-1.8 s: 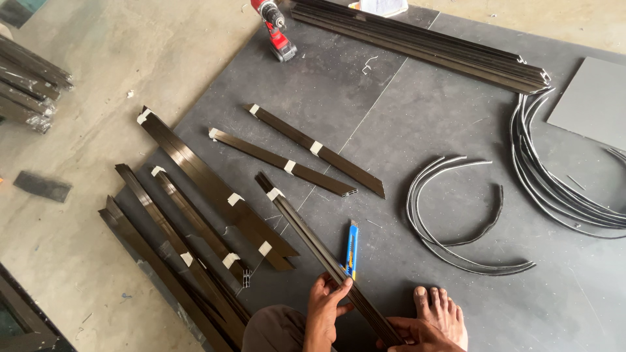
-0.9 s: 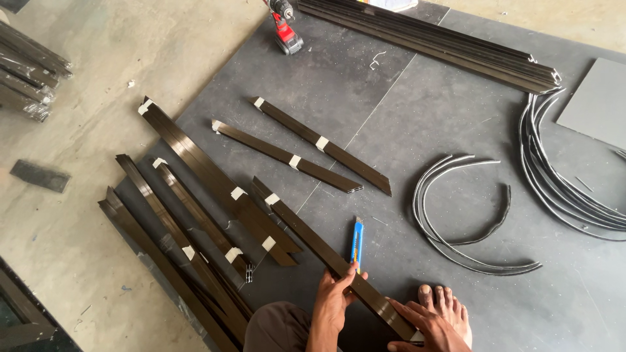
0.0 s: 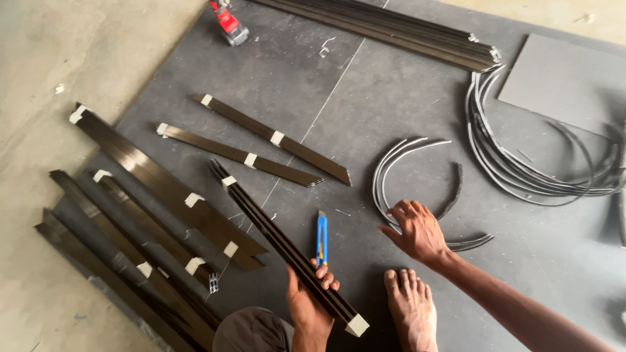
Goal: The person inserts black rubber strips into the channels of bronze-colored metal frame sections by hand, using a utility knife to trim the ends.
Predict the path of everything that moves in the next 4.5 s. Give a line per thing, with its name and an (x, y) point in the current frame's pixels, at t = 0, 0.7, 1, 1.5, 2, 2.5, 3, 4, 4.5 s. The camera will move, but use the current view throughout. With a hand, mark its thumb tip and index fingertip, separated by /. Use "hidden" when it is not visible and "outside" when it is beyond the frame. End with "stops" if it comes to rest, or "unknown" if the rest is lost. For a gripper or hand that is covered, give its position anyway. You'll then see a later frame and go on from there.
taped bronze frame bundle, tape at both ends: (287, 248) (283, 254) (278, 255) (277, 256) (282, 251) (275, 249) (261, 229) (260, 227) (290, 228)
black rubber strip: (379, 184) (415, 149) (388, 302) (417, 326) (443, 317) (432, 307) (447, 339) (430, 351) (458, 350)
left hand: (289, 267)/(314, 264) (293, 259)/(315, 266) (328, 262)/(328, 261) (314, 265)/(321, 264) (313, 269)/(323, 265) (304, 255)/(310, 258) (276, 227)/(282, 228) (285, 225)/(288, 227) (320, 236)/(325, 236)
right hand: (383, 228)/(389, 212) (414, 212)/(415, 203) (368, 302)/(362, 296) (379, 305)/(381, 305) (368, 296)/(374, 304) (400, 291)/(398, 307) (410, 296)/(393, 287) (400, 294)/(395, 316) (404, 270)/(394, 281)

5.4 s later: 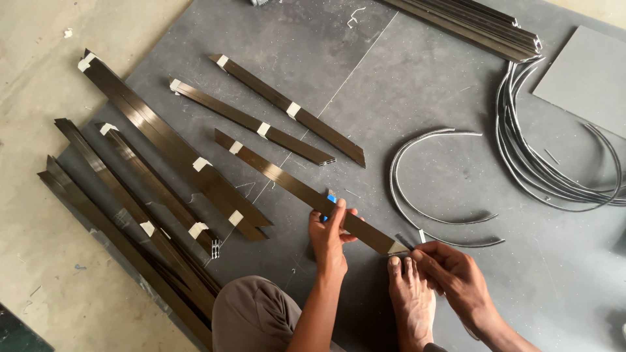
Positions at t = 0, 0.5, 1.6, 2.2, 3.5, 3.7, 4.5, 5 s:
taped bronze frame bundle, tape at both ends: (308, 195) (313, 197) (333, 79) (334, 86) stops
taped bronze frame bundle, tape at end and middle: (254, 124) (254, 124) (258, 125) (276, 161) (274, 175) stops
black rubber strip: (460, 318) (468, 328) (467, 189) (439, 198) (409, 334) (409, 333) (407, 337) (393, 332)
left hand: (342, 200)/(336, 202) (372, 221)/(356, 213) (302, 143)/(278, 149) (320, 200)/(307, 183) (284, 188)/(304, 185) (284, 187)/(304, 187) (286, 188)/(309, 187) (288, 190)/(311, 190)
right hand: (418, 254)/(411, 257) (407, 254)/(400, 234) (385, 127)/(394, 110) (356, 224)/(347, 217) (371, 259)/(366, 290) (375, 257)/(367, 287) (363, 256)/(357, 288) (355, 249)/(348, 279)

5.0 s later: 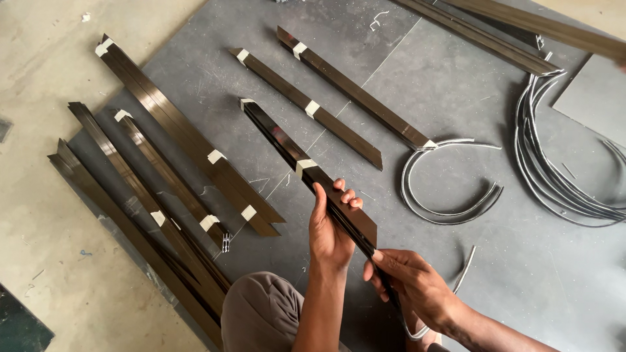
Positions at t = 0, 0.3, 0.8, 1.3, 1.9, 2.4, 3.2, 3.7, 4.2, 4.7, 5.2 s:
black rubber strip: (415, 336) (413, 335) (410, 336) (396, 333) (386, 318) (405, 312) (413, 312) (407, 319) (399, 314) (374, 309) (379, 315)
left hand: (313, 188)/(336, 189) (311, 187)/(333, 187) (315, 187)/(338, 190) (315, 189)/(337, 191) (315, 187)/(336, 189) (317, 186)/(338, 186) (317, 187)/(338, 183) (319, 187)/(341, 189) (319, 187)/(341, 189) (320, 188)/(342, 189) (303, 192)/(322, 185)
right hand: (378, 251)/(369, 280) (388, 259)/(380, 285) (386, 259)/(385, 277) (379, 256)/(376, 272) (385, 264)/(374, 274) (383, 261)/(383, 276) (390, 261)/(377, 257) (390, 265)/(376, 265) (395, 266)/(382, 262) (390, 265)/(378, 259) (363, 237)/(369, 236)

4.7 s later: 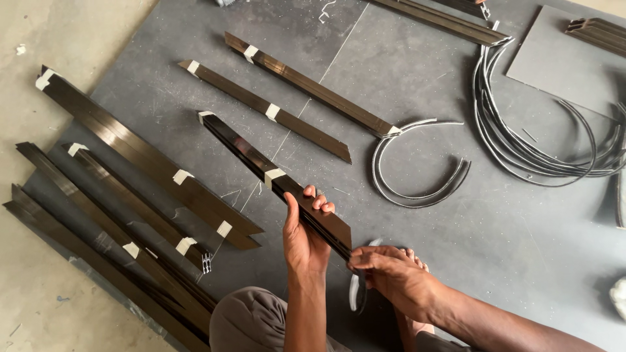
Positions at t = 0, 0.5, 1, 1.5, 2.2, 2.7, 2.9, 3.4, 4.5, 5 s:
taped bronze frame bundle, tape at end and middle: (275, 178) (264, 182) (261, 186) (254, 190) (256, 188) (257, 189) (258, 188) (256, 189) (260, 186) (265, 189)
black rubber strip: (356, 308) (360, 315) (342, 322) (323, 329) (330, 324) (343, 314) (348, 295) (337, 295) (339, 277) (336, 265)
small thin metal pin: (343, 191) (343, 191) (343, 197) (268, 228) (211, 265) (210, 280) (209, 287) (208, 306) (228, 292) (226, 289)
left hand: (283, 196)/(305, 193) (265, 203)/(285, 192) (255, 211)/(280, 201) (243, 217)/(283, 210) (245, 221)/(287, 201) (244, 218)/(287, 209) (247, 220)/(286, 208) (243, 218)/(286, 211) (246, 218)/(291, 208) (248, 222)/(295, 202)
right hand: (364, 261)/(354, 256) (339, 235)/(345, 233) (349, 197)/(355, 191) (332, 208)/(325, 192) (300, 234)/(296, 223) (277, 199)/(271, 195) (286, 207)/(286, 201) (316, 257)/(304, 247) (318, 253)/(315, 242) (304, 233)/(291, 223)

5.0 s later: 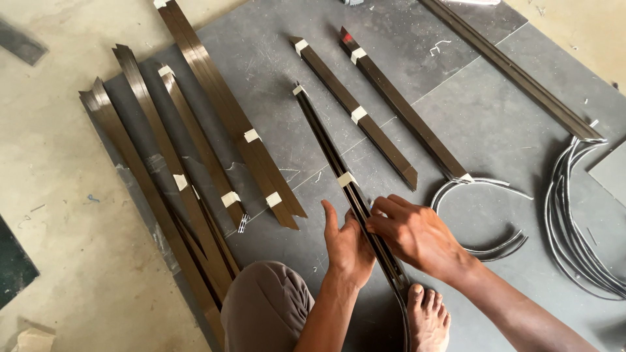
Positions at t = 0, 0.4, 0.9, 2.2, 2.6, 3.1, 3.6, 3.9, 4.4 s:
black rubber strip: (396, 279) (395, 272) (393, 266) (372, 229) (369, 224) (366, 217) (366, 217) (364, 210) (364, 208)
small thin metal pin: (383, 253) (383, 252) (382, 250) hidden hidden hidden hidden (372, 213) (382, 249)
right hand: (380, 236)/(371, 223) (368, 218)/(364, 206) (385, 255)/(384, 245) (358, 203)/(354, 190) (359, 204)/(356, 192) (358, 205)/(356, 193) (359, 205)/(358, 195) (382, 219)/(376, 212) (383, 249)/(388, 246)

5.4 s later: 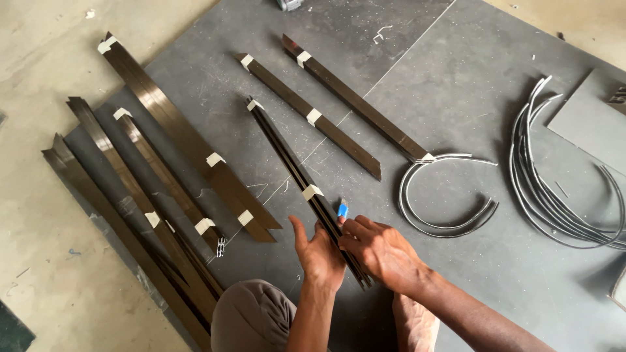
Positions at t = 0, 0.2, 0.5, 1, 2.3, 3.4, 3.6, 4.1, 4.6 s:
black rubber strip: (400, 198) (400, 198) (400, 198) (400, 198) (400, 198) (454, 312) (466, 317) (494, 324) (450, 338)
small thin metal pin: (368, 249) (375, 248) (386, 247) (398, 251) (407, 254) stops
left hand: (289, 221)/(333, 219) (295, 215)/(334, 218) (328, 213)/(342, 218) (347, 237)/(322, 227) (340, 219)/(312, 213) (342, 222)/(314, 213) (336, 213)/(314, 210) (333, 205)/(328, 193) (347, 202)/(323, 193)
right hand: (354, 254)/(344, 240) (355, 248)/(351, 241) (387, 244)/(386, 242) (393, 250)/(391, 254) (418, 220)/(425, 212) (481, 311)/(484, 296) (415, 260)/(431, 253) (421, 268)/(407, 264) (409, 283)/(394, 299)

